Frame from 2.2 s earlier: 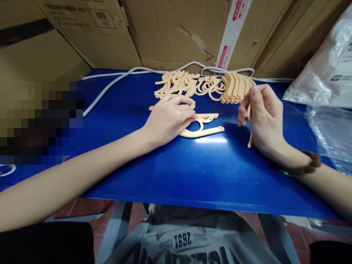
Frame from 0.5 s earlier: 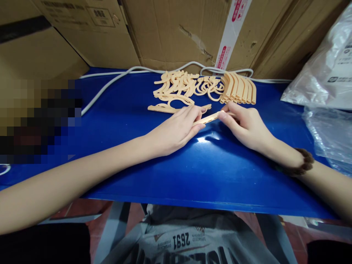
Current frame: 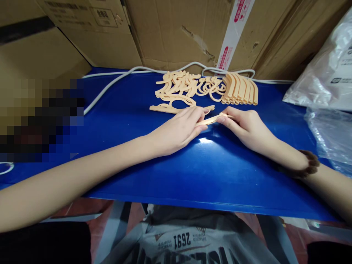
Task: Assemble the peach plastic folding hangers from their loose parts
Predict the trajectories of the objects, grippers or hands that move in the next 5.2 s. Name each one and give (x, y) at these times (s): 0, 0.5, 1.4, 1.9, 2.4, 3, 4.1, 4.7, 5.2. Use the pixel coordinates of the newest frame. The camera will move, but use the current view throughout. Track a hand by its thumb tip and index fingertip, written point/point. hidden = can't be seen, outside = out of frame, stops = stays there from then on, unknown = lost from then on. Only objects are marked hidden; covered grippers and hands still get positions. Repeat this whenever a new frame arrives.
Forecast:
peach folding hanger with hook: (206, 117) (207, 119) (209, 121) (205, 136) (199, 133) (200, 133) (201, 130) (202, 132) (215, 132)
left hand: (207, 126)/(205, 127) (207, 128)/(209, 127) (207, 129)/(210, 129) (207, 136)/(211, 136) (203, 127)/(210, 118) (204, 128)/(208, 121) (194, 124)/(208, 123) (193, 122)/(208, 124) (204, 133)/(219, 121)
right hand: (217, 117)/(222, 125) (217, 120)/(220, 128) (216, 127)/(226, 127) (213, 151)/(237, 151) (215, 152)/(220, 151) (207, 155)/(208, 143) (218, 136)/(214, 134) (219, 131)/(214, 124) (226, 117)/(222, 116)

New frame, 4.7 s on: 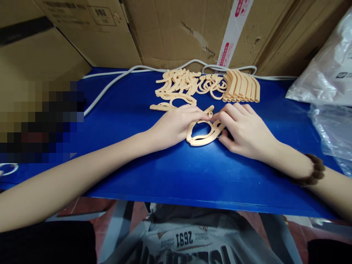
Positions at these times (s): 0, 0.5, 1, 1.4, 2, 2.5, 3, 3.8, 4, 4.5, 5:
peach folding hanger with hook: (203, 131) (217, 130) (210, 141) (199, 121) (178, 102) (177, 102) (177, 103) (176, 103) stops
left hand: (194, 121)/(210, 122) (206, 132)/(221, 119) (211, 158)/(220, 118) (195, 134)/(206, 99) (177, 113)/(184, 94) (179, 114)/(181, 89) (180, 116)/(182, 91) (176, 118)/(178, 87) (170, 115)/(177, 86) (172, 116)/(176, 84) (163, 118)/(172, 83)
right hand: (221, 129)/(215, 122) (228, 115)/(224, 114) (216, 132)/(213, 133) (227, 110)/(221, 117) (220, 121)/(216, 124) (218, 124)/(214, 127) stops

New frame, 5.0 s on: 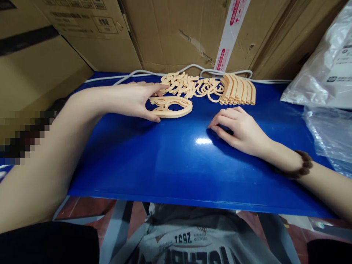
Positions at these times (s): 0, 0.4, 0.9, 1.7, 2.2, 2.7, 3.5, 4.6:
peach folding hanger with hook: (172, 105) (169, 104) (166, 102) stops
folded peach hanger: (172, 111) (169, 110) (166, 108) stops
left hand: (162, 121)/(171, 86) (153, 114)/(160, 87) (149, 111)/(158, 85) (158, 113)/(164, 84) (159, 112)/(162, 85) (159, 112)/(162, 85) (152, 111)/(158, 82) (204, 140)/(214, 125)
right hand: (214, 127)/(211, 130) (214, 128)/(210, 130) (213, 128)/(211, 130) (213, 128)/(210, 131) (214, 128)/(211, 131) (213, 129)/(210, 131) (213, 129)/(210, 131) (232, 109)/(228, 113)

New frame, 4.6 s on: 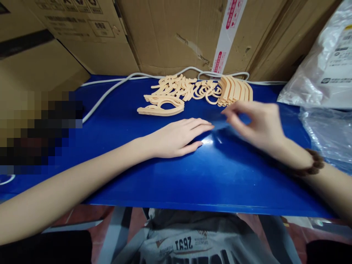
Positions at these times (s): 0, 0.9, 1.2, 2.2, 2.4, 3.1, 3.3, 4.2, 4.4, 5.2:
peach curved hanger arm: hidden (255, 92) (266, 91) (211, 142) (210, 142) (214, 144) stops
peach curved hanger arm: hidden (252, 91) (264, 90) (210, 138) (210, 138) (211, 138) (210, 138) (210, 136) (211, 136) (213, 138)
peach hanger hook: hidden hidden hidden hidden hidden hidden hidden (222, 82) (216, 106) (213, 110)
left hand: (202, 143)/(212, 127) (202, 142)/(209, 132) (202, 142)/(210, 133) (199, 140)/(198, 134) (197, 144)/(202, 136) (199, 143)/(196, 137) (199, 142)/(194, 138) (200, 143)/(193, 137) (200, 142)/(193, 137) (202, 142)/(198, 138)
right hand: (230, 111)/(226, 115) (252, 102)/(261, 93) (260, 96)/(271, 87) (216, 144)/(214, 140) (221, 145)/(218, 141) (225, 101)/(226, 103) (215, 88)/(218, 91) (213, 90)/(211, 92) (206, 118)/(205, 121) (208, 117)/(210, 110)

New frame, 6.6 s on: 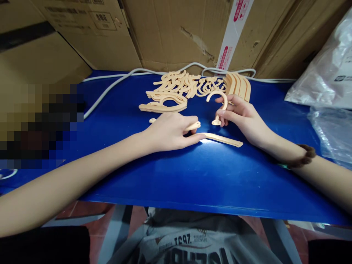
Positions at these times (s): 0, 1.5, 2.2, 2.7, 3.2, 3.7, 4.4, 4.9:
peach curved hanger arm: (176, 126) (190, 125) (190, 123) (189, 124) (187, 124) (195, 130) (188, 122) (190, 121)
peach hanger hook: (222, 107) (226, 103) (224, 104) (225, 105) (225, 106) (220, 116) (228, 102) (226, 103)
left hand: (203, 135)/(187, 135) (202, 126)/(202, 125) (205, 127)/(204, 124) (205, 128)/(205, 122) (206, 130)/(205, 121) (212, 136)/(216, 124) (203, 124)/(203, 121) (207, 126)/(220, 107)
right hand: (215, 112)/(216, 102) (219, 110)/(221, 96) (219, 111)/(218, 98) (218, 112)/(219, 99) (217, 113)/(221, 100) (211, 125)/(215, 112) (220, 108)/(222, 96) (221, 109)/(219, 96)

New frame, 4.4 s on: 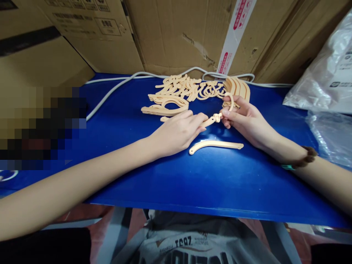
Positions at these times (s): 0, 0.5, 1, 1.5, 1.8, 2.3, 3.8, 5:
peach curved hanger arm: (190, 125) (192, 124) (191, 126) (192, 126) (192, 125) (192, 124) (181, 135) (194, 125)
peach curved hanger arm: (217, 144) (217, 144) (217, 144) (217, 144) (217, 144) (217, 144) (217, 144) (217, 135)
peach hanger hook: (228, 106) (227, 107) (226, 110) (227, 111) (228, 110) (230, 108) (223, 117) (203, 105)
left hand: (204, 127)/(204, 124) (208, 129)/(221, 111) (205, 130)/(220, 119) (204, 132)/(220, 120) (203, 131)/(220, 119) (204, 130)/(219, 119) (210, 131)/(205, 137) (201, 119)/(200, 124)
right hand: (221, 112)/(223, 100) (222, 113)/(219, 100) (221, 115)/(219, 102) (221, 115)/(221, 104) (222, 115)/(221, 103) (221, 115)/(221, 102) (214, 131)/(214, 123) (219, 131)/(212, 134)

